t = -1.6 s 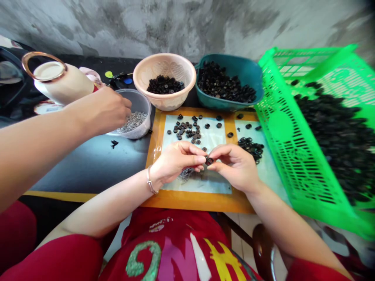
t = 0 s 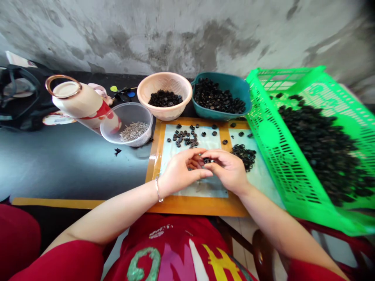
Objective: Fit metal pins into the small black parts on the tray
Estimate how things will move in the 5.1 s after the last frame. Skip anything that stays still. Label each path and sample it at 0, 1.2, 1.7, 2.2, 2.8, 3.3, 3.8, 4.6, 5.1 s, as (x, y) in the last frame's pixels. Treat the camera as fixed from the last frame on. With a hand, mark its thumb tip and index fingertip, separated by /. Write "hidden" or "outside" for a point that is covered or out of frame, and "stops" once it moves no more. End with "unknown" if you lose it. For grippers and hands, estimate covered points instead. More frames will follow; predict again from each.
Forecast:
small black plastic disc: hidden hidden hidden hidden (192, 148) (196, 153) (195, 155) (197, 159) (197, 159)
left hand: (213, 172)/(207, 152) (207, 162)/(205, 167) (187, 144)/(185, 142) (181, 153)/(186, 151) (191, 151)/(192, 148) (198, 157)/(197, 152) (197, 160)/(196, 154) (195, 162)/(198, 160) (197, 162)/(201, 160)

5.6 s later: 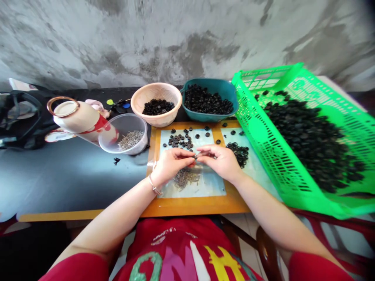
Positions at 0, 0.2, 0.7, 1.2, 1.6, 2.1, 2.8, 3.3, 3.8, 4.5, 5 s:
small black plastic disc: (195, 157) (192, 153) (191, 154) (195, 157) (197, 159) (197, 159) (197, 160) (198, 164) stops
small black plastic ring: hidden hidden (202, 153) (201, 157) (200, 159) (200, 159) (198, 160) (199, 164) stops
left hand: (195, 160)/(195, 156) (193, 156)/(191, 151) (194, 158)/(192, 152) (197, 161)/(195, 156) (197, 162)/(197, 157) (197, 162)/(196, 157) (197, 160)/(195, 159) (199, 162)/(198, 161) (198, 164)/(196, 164) (199, 166)/(198, 167) (200, 162)/(201, 164)
right hand: (199, 156)/(198, 149) (212, 143)/(216, 136) (203, 157)/(198, 149) (201, 160)/(200, 155) (201, 163)/(199, 157) (200, 162)/(199, 157) (199, 164)/(195, 157) (197, 166)/(198, 162) (198, 170)/(199, 164) (197, 173)/(190, 160) (197, 170)/(193, 159)

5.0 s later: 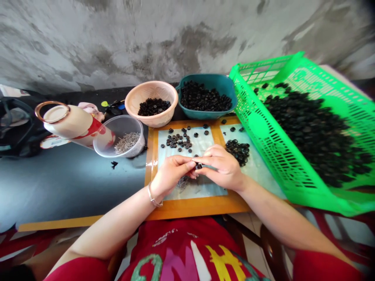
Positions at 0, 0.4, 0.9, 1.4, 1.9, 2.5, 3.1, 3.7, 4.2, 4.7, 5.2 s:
small black plastic disc: hidden hidden hidden hidden (177, 149) (172, 147) (185, 152) (183, 150) (187, 153) (188, 155) (190, 151)
left hand: (199, 163)/(200, 164) (203, 175)/(200, 156) (202, 173)/(202, 159) (175, 144)/(175, 136) (173, 152)/(178, 146) (172, 151)/(177, 144) (187, 155)/(185, 151) (182, 150)/(184, 146) (190, 159)/(187, 151) (186, 157)/(192, 153) (191, 158)/(190, 153)
right hand: (196, 171)/(191, 160) (198, 170)/(195, 163) (198, 167)/(195, 164) (290, 120)/(255, 113) (189, 171)/(187, 170) (189, 164)/(187, 165) (189, 155)/(187, 155) (189, 158)/(186, 158) (190, 154)/(187, 149) stops

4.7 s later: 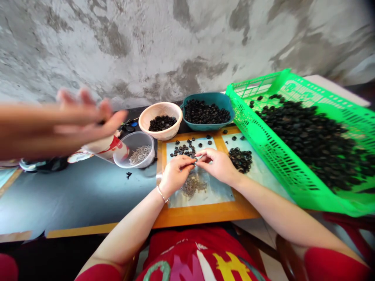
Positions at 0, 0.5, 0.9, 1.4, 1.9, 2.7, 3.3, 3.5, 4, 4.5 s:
small black plastic ring: hidden hidden (232, 149) (218, 154) (201, 160) (200, 164) (199, 163) (199, 164) stops
right hand: (197, 163)/(195, 157) (196, 163)/(195, 158) (230, 151)/(226, 150) (225, 151)/(224, 150) (201, 163)/(197, 156) (199, 167)/(199, 162) (198, 167)/(199, 162) (198, 168)/(198, 163) (198, 170)/(198, 163) (199, 169)/(194, 160)

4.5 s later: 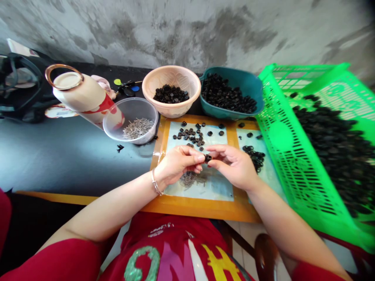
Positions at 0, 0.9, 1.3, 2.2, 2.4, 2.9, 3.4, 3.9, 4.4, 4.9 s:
small black plastic disc: (207, 158) (207, 159) (214, 151) (238, 144) hidden hidden hidden hidden hidden hidden
small black plastic ring: (208, 158) (208, 159) (215, 151) (238, 144) hidden hidden hidden hidden hidden hidden
small black plastic disc: hidden hidden hidden hidden hidden (190, 146) (199, 151) (199, 154) (202, 160) (205, 156)
left hand: (208, 157)/(204, 160) (209, 157)/(203, 162) (208, 156)/(207, 150) (196, 147)/(198, 144) (192, 144)/(194, 140) (190, 150)/(192, 146) (198, 155)/(200, 151) (199, 158)/(202, 155) (203, 162)/(204, 161) (206, 161)/(203, 155)
right hand: (207, 162)/(204, 150) (205, 162)/(201, 154) (211, 155)/(209, 148) (251, 144)/(246, 135) outside/(298, 110) (200, 161)/(202, 163) (204, 155)/(202, 153) (205, 157)/(205, 150) (206, 160)/(204, 151) (215, 154)/(213, 145)

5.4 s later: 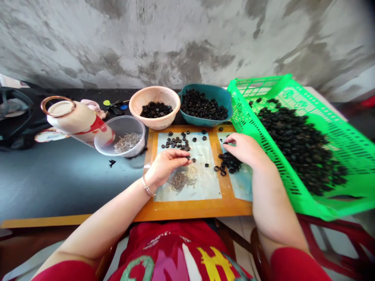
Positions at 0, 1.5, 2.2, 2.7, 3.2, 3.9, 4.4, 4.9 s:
small black plastic disc: (189, 158) (190, 159) (189, 161) (190, 166) (189, 168) (193, 164) (193, 166) (226, 141)
small black plastic ring: hidden (193, 159) (190, 161) (191, 166) (190, 168) (193, 164) (194, 166) (226, 141)
left hand: (190, 160)/(188, 155) (190, 161)/(189, 157) (190, 158)/(189, 159) (192, 159)/(187, 166) (193, 161)/(189, 168) (199, 174)/(195, 157) (198, 172)/(197, 162) (180, 151)/(180, 143)
right hand: (223, 146)/(223, 145) (192, 163)/(192, 157) (190, 166)/(189, 158) (190, 169)/(186, 158) (188, 172)/(184, 162) (191, 168)/(192, 165) (191, 170)/(193, 168) (238, 142)/(221, 137)

